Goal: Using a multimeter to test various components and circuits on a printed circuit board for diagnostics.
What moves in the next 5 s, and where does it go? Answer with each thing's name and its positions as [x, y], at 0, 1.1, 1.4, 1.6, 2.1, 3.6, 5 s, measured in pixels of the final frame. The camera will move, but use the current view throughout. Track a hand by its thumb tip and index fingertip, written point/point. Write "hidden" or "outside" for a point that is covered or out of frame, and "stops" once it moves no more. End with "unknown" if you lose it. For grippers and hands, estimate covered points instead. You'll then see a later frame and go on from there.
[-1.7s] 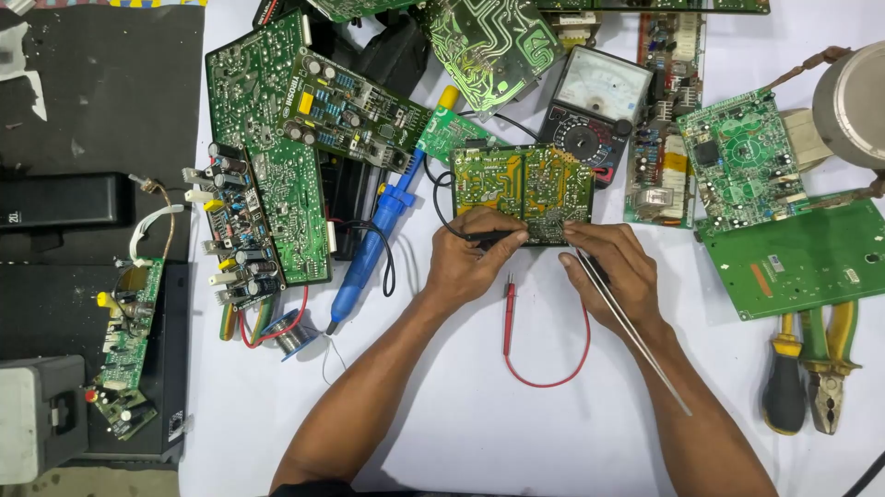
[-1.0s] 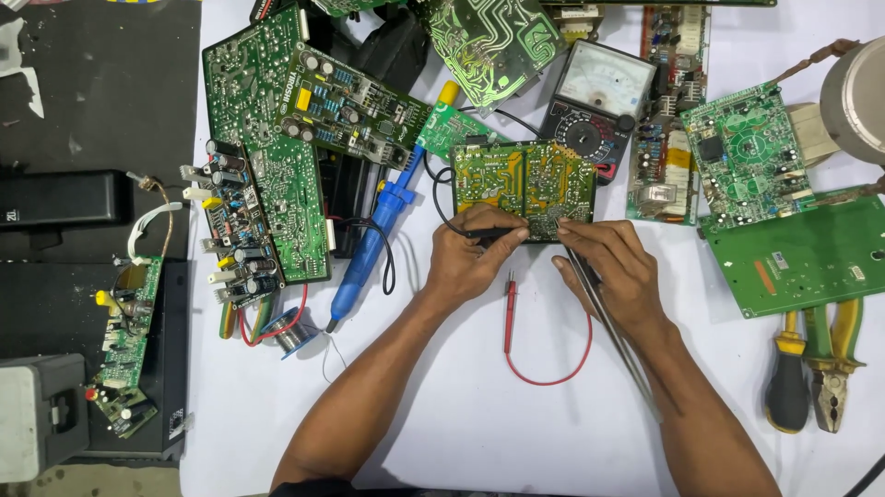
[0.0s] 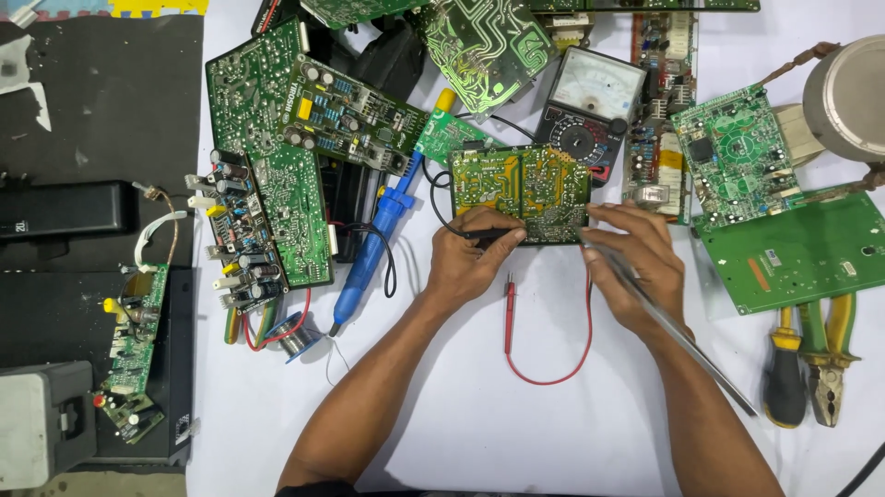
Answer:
long metal tweezers: [673, 329] [677, 286] stops
red multimeter probe: [509, 315] hidden hidden [883, 269] [592, 240] [590, 244] [585, 247]
right hand: [585, 247]/[583, 233] [529, 316]/[520, 286] [715, 278]/[701, 239] [844, 266]/outside [578, 233]/[582, 199] [571, 234]/[574, 226] [565, 235]/[569, 227]

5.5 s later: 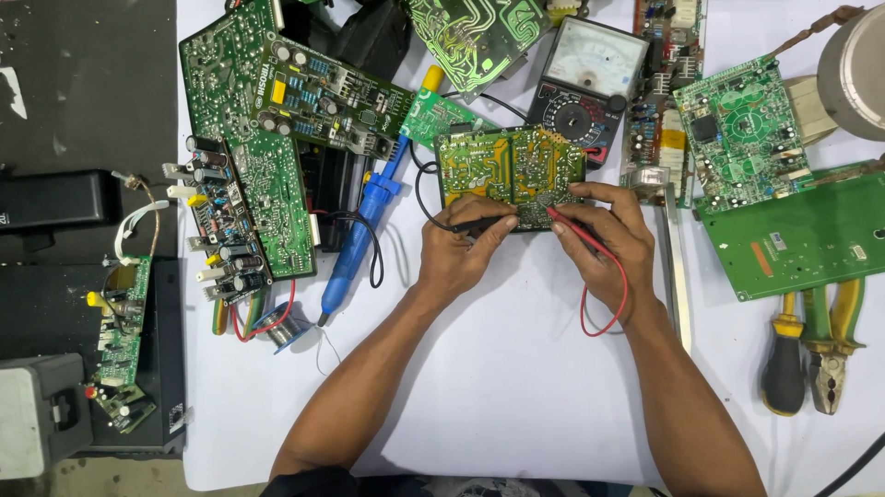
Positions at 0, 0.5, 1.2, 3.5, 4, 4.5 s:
red multimeter probe: [573, 228] [586, 237] [593, 236] [599, 238] stops
black multimeter probe: [478, 224] [472, 220] [467, 219] [471, 255] stops
left hand: [515, 217]/[514, 215] [514, 217]/[513, 213] [508, 239]/[463, 272] outside [490, 238]/[487, 214] [476, 266]/[444, 276]
right hand: [557, 222]/[559, 209] [564, 225]/[564, 219] [568, 227]/[572, 222] [575, 230]/[577, 222] stops

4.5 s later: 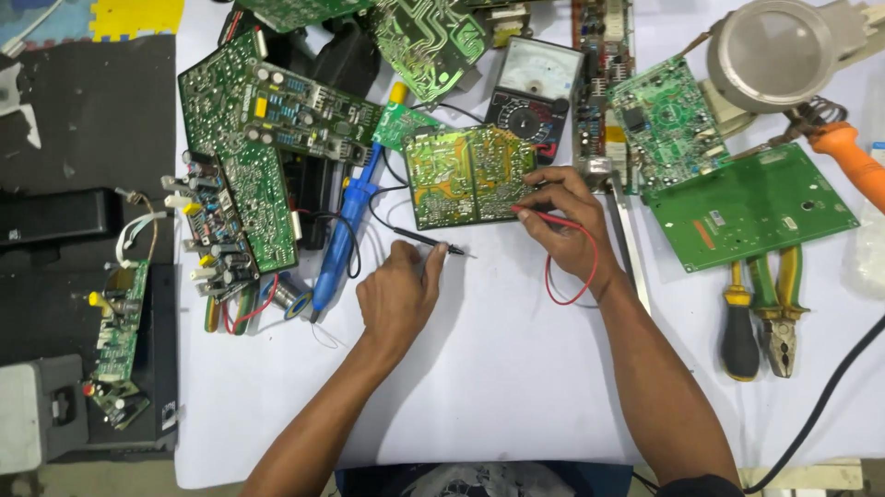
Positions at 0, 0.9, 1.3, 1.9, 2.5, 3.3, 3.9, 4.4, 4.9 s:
black multimeter probe: [434, 243] [411, 185] [447, 197] [449, 213] stops
left hand: [440, 252]/[414, 265] [420, 186]/[416, 173] [474, 208]/[467, 194] [476, 213]/[472, 205] [472, 211]/[471, 202] stops

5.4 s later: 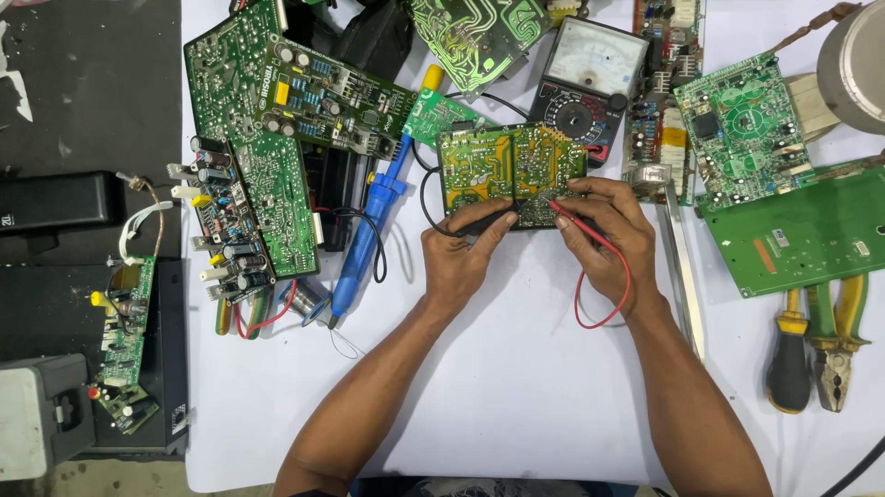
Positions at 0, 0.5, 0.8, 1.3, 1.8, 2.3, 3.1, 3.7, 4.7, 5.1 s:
red multimeter probe: [578, 224] [581, 225] [587, 210] [581, 206] [584, 216] [584, 221] [598, 235] [602, 240] [601, 234] [603, 232]
black multimeter probe: [483, 222] [472, 223] [467, 206] [463, 202] [463, 206] [465, 200] [488, 206] [497, 219] stops
left hand: [512, 216]/[508, 203] [504, 217]/[499, 204] [497, 196]/[493, 185] [496, 190]/[494, 184] [496, 197]/[496, 186] [498, 191]/[495, 184] [525, 202]/[521, 194] [530, 223]/[530, 214] [529, 223]/[529, 214] [529, 216]/[530, 202]
right hand: [561, 215]/[559, 199] [564, 215]/[563, 200] [566, 197]/[568, 184] [561, 195]/[562, 180] [564, 201]/[567, 187] [565, 205]/[568, 195] [577, 218]/[581, 209] [570, 233]/[573, 223] [575, 225]/[579, 213] [581, 217]/[582, 210]

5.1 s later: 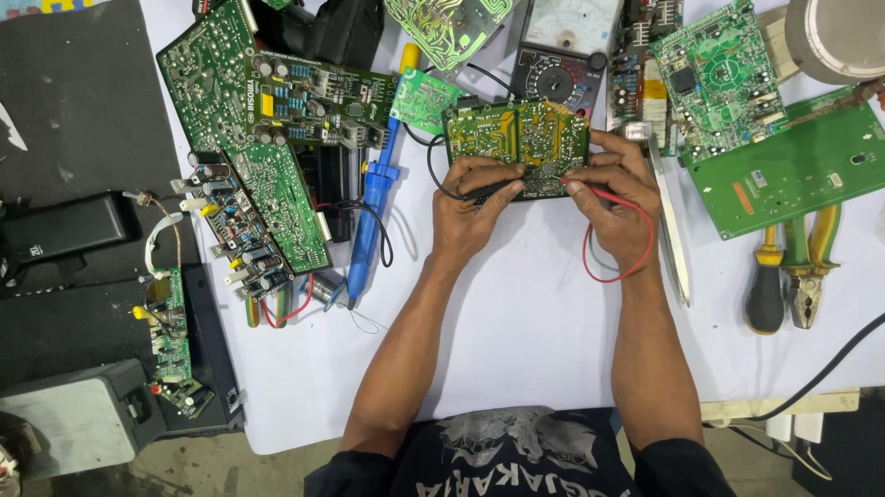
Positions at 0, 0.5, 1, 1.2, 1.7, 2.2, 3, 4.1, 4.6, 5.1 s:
red multimeter probe: [593, 191] [589, 191] [592, 188] [601, 175] [590, 179] [585, 178] [561, 185] [562, 183] [568, 178] [567, 171]
left hand: [522, 184]/[522, 172] [524, 183]/[523, 173] [521, 181]/[519, 171] [521, 174]/[520, 165] [520, 172]/[518, 165] [510, 167]/[508, 158] stops
right hand: [572, 178]/[572, 171] [566, 181]/[569, 171] [568, 181]/[575, 168] [576, 168]/[582, 161] [566, 171]/[569, 158] [559, 163]/[564, 149] [546, 166]/[547, 158] [544, 165]/[540, 157] [548, 161]/[550, 149] [546, 159]/[550, 150]

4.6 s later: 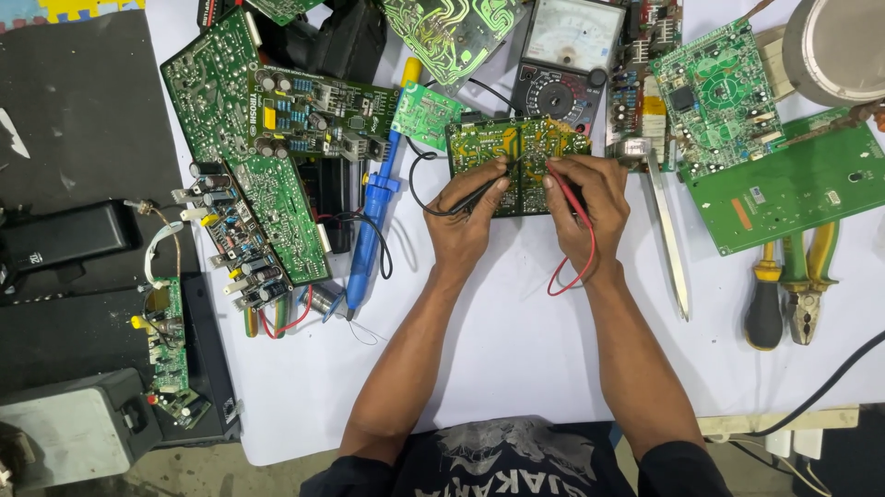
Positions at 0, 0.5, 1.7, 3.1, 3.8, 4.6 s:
right hand: [547, 175]/[550, 163] [546, 173]/[549, 165] [544, 170]/[547, 164] [550, 176]/[553, 168] [557, 179]/[562, 170] [561, 181]/[565, 174]

